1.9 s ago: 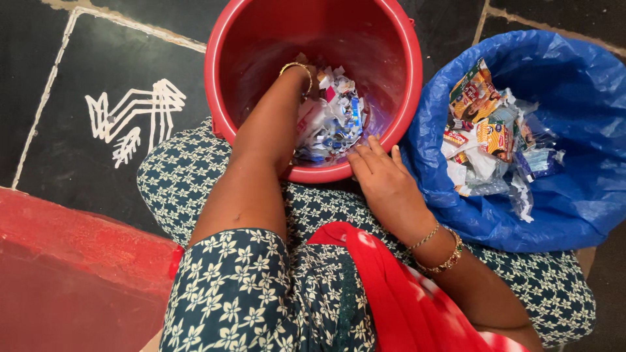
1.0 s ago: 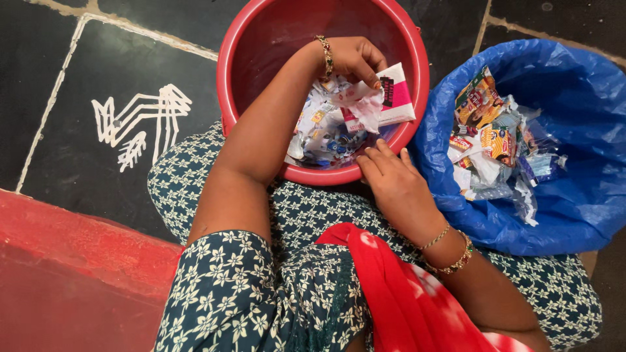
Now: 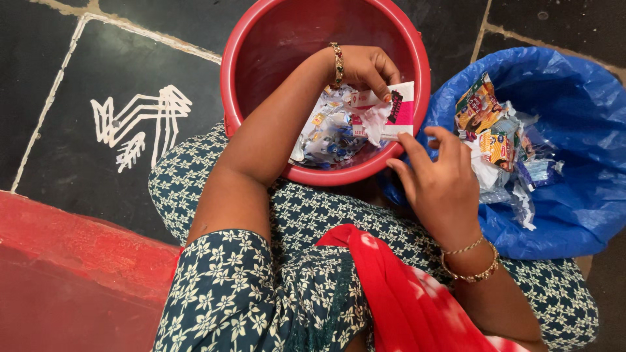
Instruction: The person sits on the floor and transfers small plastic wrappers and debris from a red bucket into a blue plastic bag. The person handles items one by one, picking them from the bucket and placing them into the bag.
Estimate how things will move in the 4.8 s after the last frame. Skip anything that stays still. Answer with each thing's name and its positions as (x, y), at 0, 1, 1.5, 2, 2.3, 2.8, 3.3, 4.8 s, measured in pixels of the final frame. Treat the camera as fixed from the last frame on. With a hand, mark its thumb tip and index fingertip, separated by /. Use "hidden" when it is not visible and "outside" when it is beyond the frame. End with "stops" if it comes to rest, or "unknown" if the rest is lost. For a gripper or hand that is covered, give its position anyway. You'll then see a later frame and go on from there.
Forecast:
pink and white mobile LCD package: (387, 110) (412, 109) (432, 106) (452, 96) (476, 87) (564, 100) (490, 125) (490, 125)
thin white wrapper scrap: (376, 121) (382, 122) (385, 125) (388, 126) (383, 131) (374, 115) (391, 119) (510, 155)
left hand: (387, 101)/(395, 100) (404, 100)/(392, 96) (404, 100)/(391, 109) (408, 104)/(391, 120) (395, 113)/(391, 118) (398, 97)/(398, 106) (404, 95)/(427, 102) (342, 134)/(340, 120)
right hand: (390, 165)/(403, 137) (392, 159)/(419, 119) (414, 150)/(448, 117) (438, 144)/(477, 117) (457, 139)/(505, 111) (516, 156)/(565, 134) (370, 183)/(380, 138) (363, 181)/(363, 156)

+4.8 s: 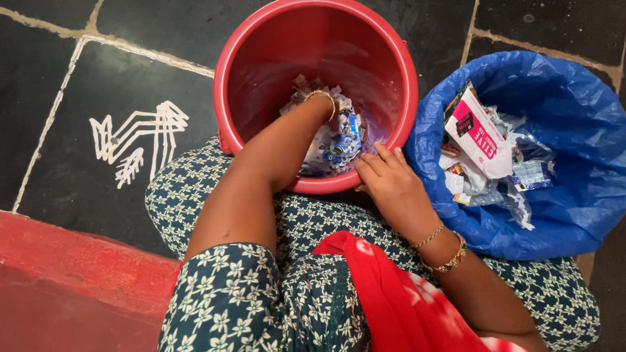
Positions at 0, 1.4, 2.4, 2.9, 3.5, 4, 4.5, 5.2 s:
long translucent plastic strip: hidden (391, 116) (444, 105) (556, 112) (583, 149) (559, 153) stops
left hand: (338, 140)/(336, 126) (372, 103)/(377, 105) (376, 110)/(384, 108) (380, 102)/(385, 100) (379, 98)/(381, 99) (344, 116)/(339, 109) (328, 135)/(326, 131) (358, 99)/(364, 96)
right hand: (358, 188)/(357, 164) (356, 192)/(360, 159) (439, 169)/(495, 125) (543, 180)/(604, 163) (458, 164)/(500, 136) (375, 181)/(376, 151) stops

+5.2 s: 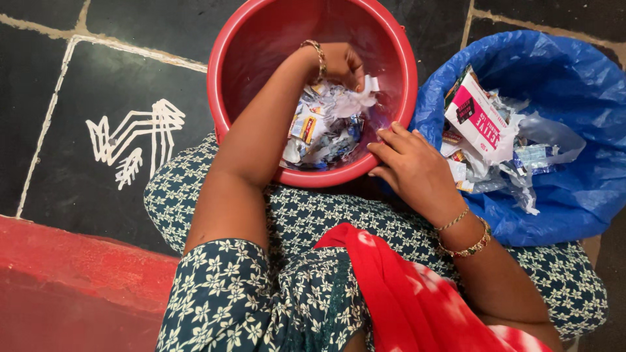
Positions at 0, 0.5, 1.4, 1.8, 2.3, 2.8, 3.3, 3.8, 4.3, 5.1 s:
crumpled white wrapper strip: (348, 103) (359, 109) (382, 106) (502, 71) (514, 132) (514, 132) (514, 132) (514, 132) (514, 132) hidden
narrow white strip with orange print: (371, 85) (387, 92) (365, 101) (374, 97) (378, 90) (403, 89) (409, 92) (525, 91) (488, 140) (488, 140)
left hand: (352, 93)/(358, 90) (367, 98)/(376, 94) (367, 99)/(376, 96) (366, 97)/(375, 95) (364, 94)/(374, 90) (366, 97)/(379, 90) (364, 96)/(380, 85) (360, 93)/(375, 85) (360, 95)/(362, 90) (320, 128)/(323, 117)
right hand: (372, 175)/(372, 145) (363, 183)/(378, 131) (389, 172)/(427, 113) (498, 146)/(554, 100) (548, 131)/(575, 124) (367, 174)/(389, 118) (394, 157)/(443, 105) (515, 142)/(550, 127) (358, 192)/(357, 154) (359, 183)/(351, 158)

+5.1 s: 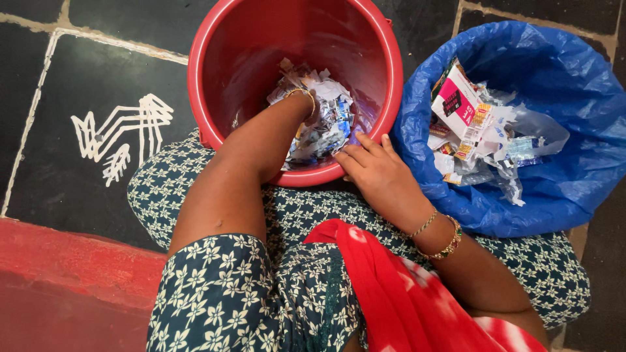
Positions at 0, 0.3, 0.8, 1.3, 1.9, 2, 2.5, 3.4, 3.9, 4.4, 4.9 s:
crumpled white plastic piece: hidden hidden (351, 77) (354, 82) (364, 105) (364, 107) (456, 78) (490, 123) stops
clear plastic wrapper: hidden hidden (339, 86) (340, 91) (354, 100) (354, 100) (373, 89) (378, 99) (457, 76) (483, 92) (507, 107)
left hand: (309, 123)/(312, 112) (310, 106)/(314, 92) (338, 68)/(341, 68) (348, 61)/(351, 66) (361, 82)/(368, 89) (365, 83)/(369, 88) (362, 83)/(378, 69) (367, 91)/(385, 75) (373, 67)/(388, 49) (365, 67)/(370, 57) (326, 128)/(333, 102)
right hand: (346, 179)/(338, 154) (347, 180)/(339, 155) (349, 182)/(340, 156) (356, 173)/(361, 136) (367, 164)/(379, 116) (370, 162)/(382, 115) (457, 132)/(485, 90) (391, 158)/(392, 121) (465, 137)/(492, 102) (441, 140)/(468, 111) (356, 173)/(351, 147)

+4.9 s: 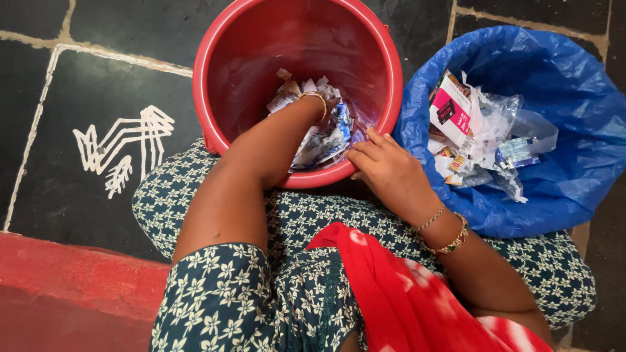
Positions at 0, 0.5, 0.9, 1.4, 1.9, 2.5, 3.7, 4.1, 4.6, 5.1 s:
small clear wrapper with blue mark: hidden hidden hidden (351, 93) (373, 96) (363, 122) hidden hidden hidden hidden
left hand: (326, 135)/(332, 110) (320, 147)/(323, 131) (322, 138)/(320, 126) (336, 90)/(343, 86) (352, 94)/(364, 88) (358, 101)/(370, 98) (320, 129)/(314, 121) (320, 118)/(317, 111) (313, 129)/(311, 123) (310, 133)/(310, 128)
right hand: (357, 179)/(351, 154) (355, 178)/(349, 153) (356, 178)/(350, 152) (356, 181)/(351, 154) (356, 172)/(365, 132) (361, 162)/(376, 118) (344, 180)/(346, 156) stops

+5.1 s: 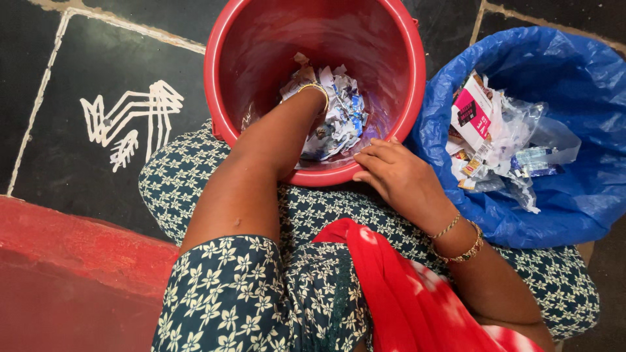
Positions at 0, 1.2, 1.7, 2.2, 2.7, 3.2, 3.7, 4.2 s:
small clear plastic scrap: hidden (399, 117) (533, 108) hidden hidden hidden hidden hidden
left hand: (320, 125)/(320, 120) (372, 120)/(390, 120) (367, 76)/(380, 75) (341, 97)/(347, 75) (323, 109)/(318, 86) (316, 109)/(307, 88) (322, 103)/(315, 84) (348, 93)/(350, 78)
right hand: (355, 180)/(357, 156) (376, 176)/(386, 126) (450, 153)/(481, 119) (359, 180)/(348, 161) (355, 185)/(346, 163) stops

